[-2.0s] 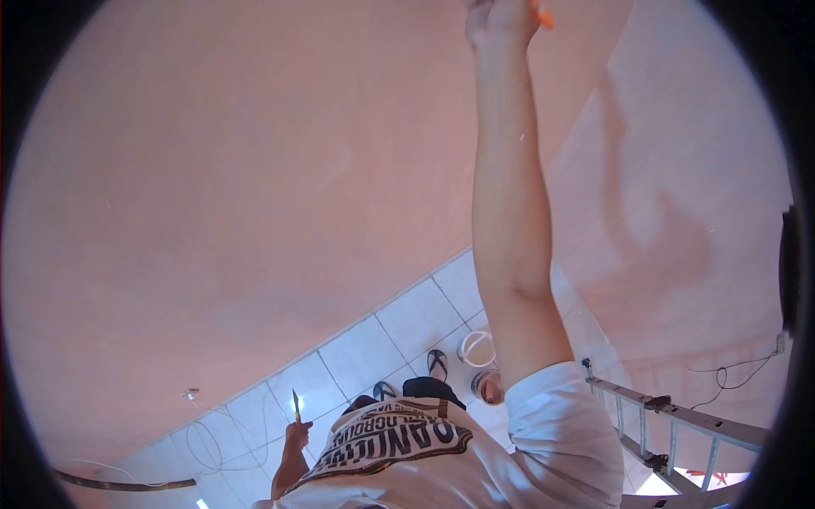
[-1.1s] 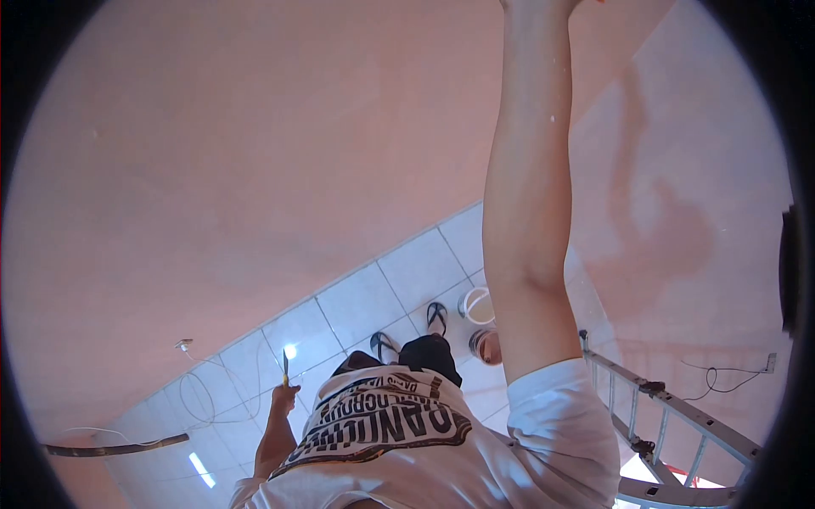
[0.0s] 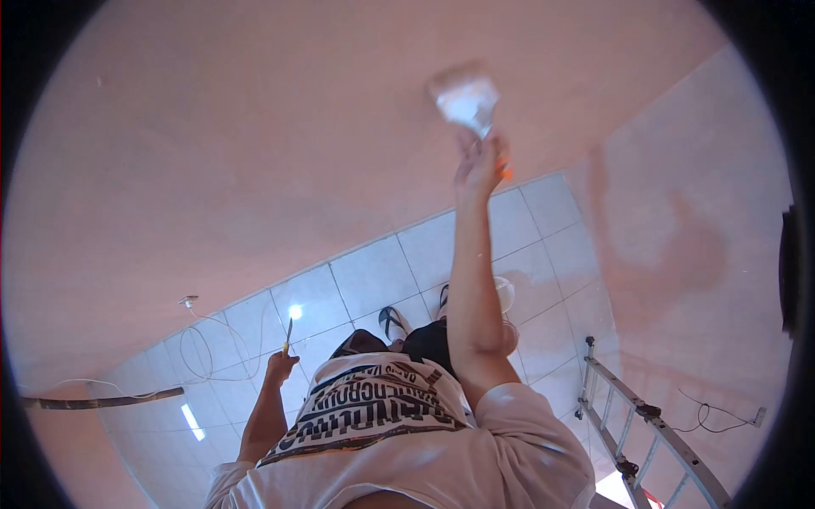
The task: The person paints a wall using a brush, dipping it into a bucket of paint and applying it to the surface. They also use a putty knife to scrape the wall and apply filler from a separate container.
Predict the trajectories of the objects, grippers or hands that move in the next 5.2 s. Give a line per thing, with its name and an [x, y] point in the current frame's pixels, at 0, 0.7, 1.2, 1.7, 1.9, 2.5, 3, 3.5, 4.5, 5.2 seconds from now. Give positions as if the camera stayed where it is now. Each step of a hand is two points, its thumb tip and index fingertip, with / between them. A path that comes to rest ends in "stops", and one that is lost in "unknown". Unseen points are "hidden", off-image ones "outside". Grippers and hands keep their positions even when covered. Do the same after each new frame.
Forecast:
wide paintbrush with orange handle: [476, 120] outside [435, 180] [480, 81] [516, 43] [470, 139] [571, 28] [542, 106] [621, 86] [585, 118]
putty knife with yellow handle: [288, 338] [294, 343] [271, 360] [288, 351] [290, 344] [283, 363] [306, 334] [318, 354] [352, 330] [394, 300]
left hand: [298, 358]/[292, 362] [306, 360]/[299, 364] [283, 377]/[276, 381] [300, 369]/[293, 375] [303, 361]/[296, 367] [296, 378]/[290, 383] [320, 350]/[313, 355] [332, 371]/[327, 376] [366, 352]/[358, 356] [402, 323]/[388, 327]
right hand: [493, 133]/[496, 128] [571, 7]/outside [445, 187]/[447, 183] [498, 91]/[504, 86] [532, 58]/[537, 50] [486, 139]/[488, 137] [599, 49]/[587, 37] [555, 111]/[556, 110] [635, 97]/[631, 95] [595, 122]/[592, 121]

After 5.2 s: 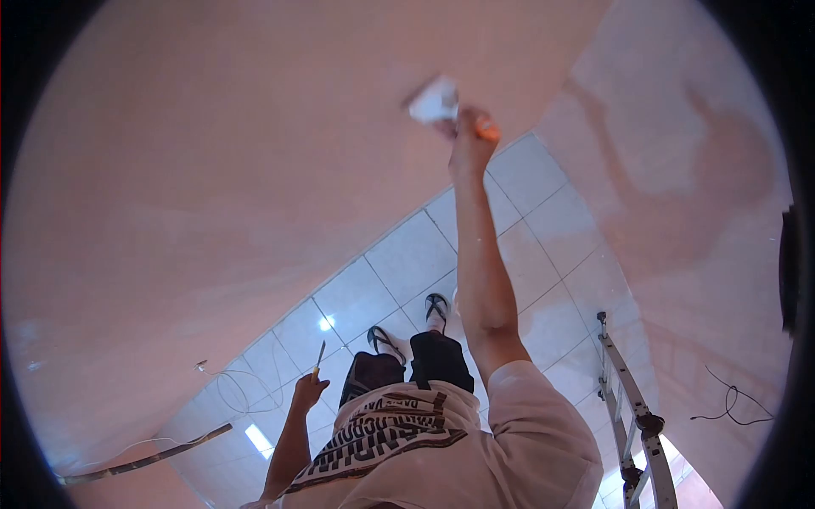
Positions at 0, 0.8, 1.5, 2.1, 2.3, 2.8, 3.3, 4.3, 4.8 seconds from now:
wide paintbrush with orange handle: [448, 109] [472, 93] [473, 140] [484, 149] [486, 121] [493, 136] [508, 79] [441, 171] [443, 185]
putty knife with yellow handle: [318, 363] [356, 334] [359, 328] [361, 330] [362, 327] [368, 318] [376, 322] [400, 256] [395, 251]
left hand: [328, 383]/[317, 387] [350, 349]/[343, 344] [355, 348]/[346, 339] [356, 345]/[349, 334] [357, 343]/[350, 332] [362, 330]/[353, 321] [369, 338]/[359, 332] [396, 263]/[389, 259] [395, 259]/[388, 257]
right hand: [465, 109]/[464, 107] [490, 94]/[489, 92] [484, 137]/[482, 136] [491, 147]/[492, 145] [494, 116]/[494, 115] [506, 138]/[504, 136] [541, 82]/[537, 75] [452, 178]/[453, 171] [453, 186]/[451, 181]

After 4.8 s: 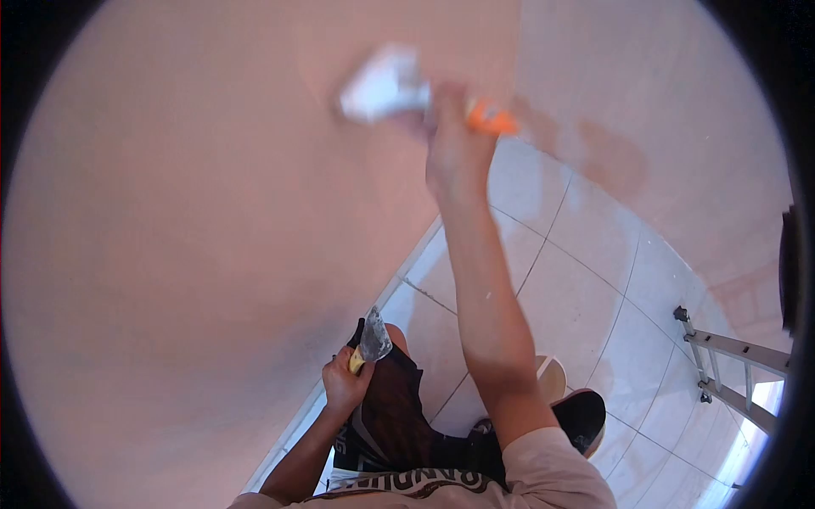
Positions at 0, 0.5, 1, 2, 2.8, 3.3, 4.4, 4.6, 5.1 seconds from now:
wide paintbrush with orange handle: [418, 98] [423, 237] [399, 56] [405, 198] [440, 207] [463, 106] [456, 215] stops
putty knife with yellow handle: [369, 344] [364, 342] [365, 346] [372, 346] [363, 350] [361, 353] [339, 364] stops
left hand: [372, 359]/[358, 360] [369, 358]/[355, 358] [368, 360]/[355, 362] [372, 363]/[358, 361] [374, 360]/[357, 367] [370, 365]/[358, 367] [364, 372]/[348, 383] stops
right hand: [444, 83]/[434, 82] [437, 234]/[435, 231] [423, 46]/[410, 39] [427, 199]/[423, 194] [458, 209]/[454, 205] [487, 111]/[481, 105] [470, 214]/[467, 211] [467, 215]/[465, 215] [465, 207]/[464, 208]

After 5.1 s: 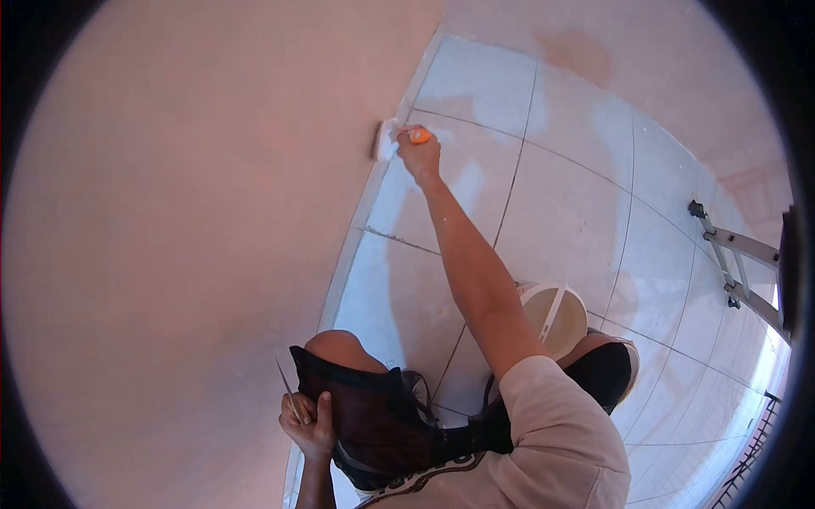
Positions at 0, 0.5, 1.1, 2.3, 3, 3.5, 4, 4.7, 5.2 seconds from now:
wide paintbrush with orange handle: [397, 139] [397, 140] outside [404, 69] [408, 69] [425, 88] [393, 43] [720, 303] [626, 374]
putty knife with yellow handle: [289, 389] [289, 390] [298, 410] [287, 404] [284, 411] [285, 405] [288, 401] [400, 309] [418, 316]
left hand: [325, 392]/[310, 414] [325, 391]/[309, 411] [324, 394]/[308, 413] [321, 399]/[309, 418] [318, 403]/[306, 416] [320, 397]/[308, 415] [324, 395]/[309, 419] [419, 333]/[391, 336] [441, 329]/[416, 332]
right hand: [403, 130]/[402, 131] [403, 134]/[403, 136] outside [409, 60]/[415, 60] [414, 60]/[419, 59] [429, 75]/[429, 76] [417, 35]/[413, 33] [730, 308]/[728, 299] [637, 372]/[632, 374]

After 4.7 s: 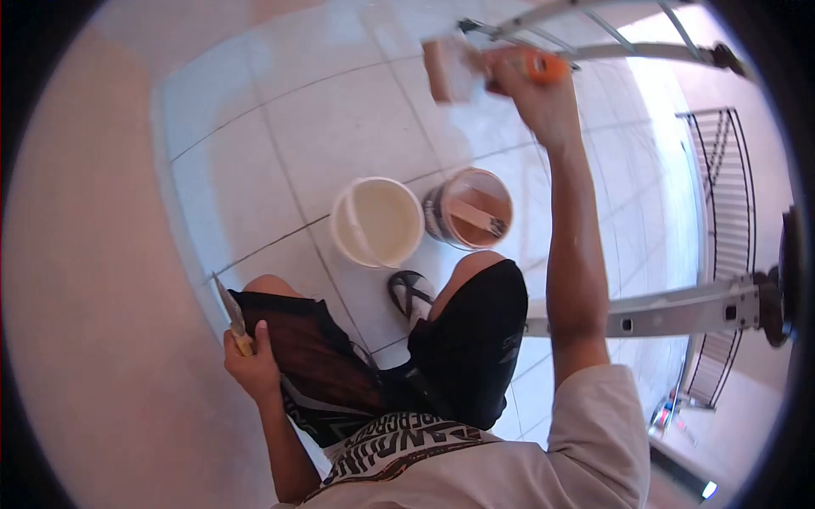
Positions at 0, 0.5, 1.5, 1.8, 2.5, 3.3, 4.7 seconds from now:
wide paintbrush with orange handle: [481, 67] [492, 198] [482, 198] [518, 207] hidden hidden hidden
putty knife with yellow handle: [234, 318] [249, 311] [248, 305] [254, 307] outside hidden [101, 317]
left hand: [261, 322]/[249, 341] [274, 305]/[261, 323] [274, 296]/[261, 317] [280, 320]/[260, 333] outside unknown
right hand: [495, 60]/[490, 57] [501, 188]/[499, 193] [488, 187]/[490, 192] [536, 208]/[528, 205] unknown

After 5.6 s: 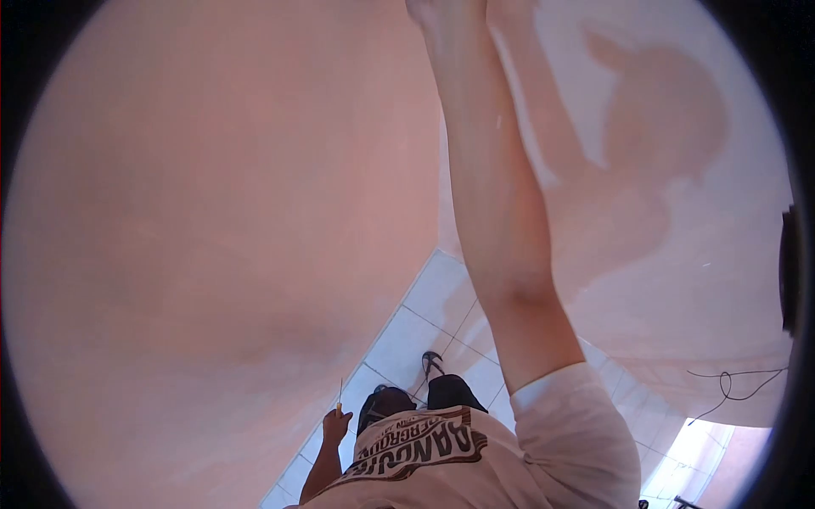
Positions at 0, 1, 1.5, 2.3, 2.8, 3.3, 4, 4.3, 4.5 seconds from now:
wide paintbrush with orange handle: hidden [416, 148] [244, 16] [308, 39] [359, 23] outside [417, 2] outside [408, 117]
putty knife with yellow handle: hidden [343, 398] [349, 400] [337, 419] [361, 400] [367, 383] [376, 404] [386, 396] [393, 404]

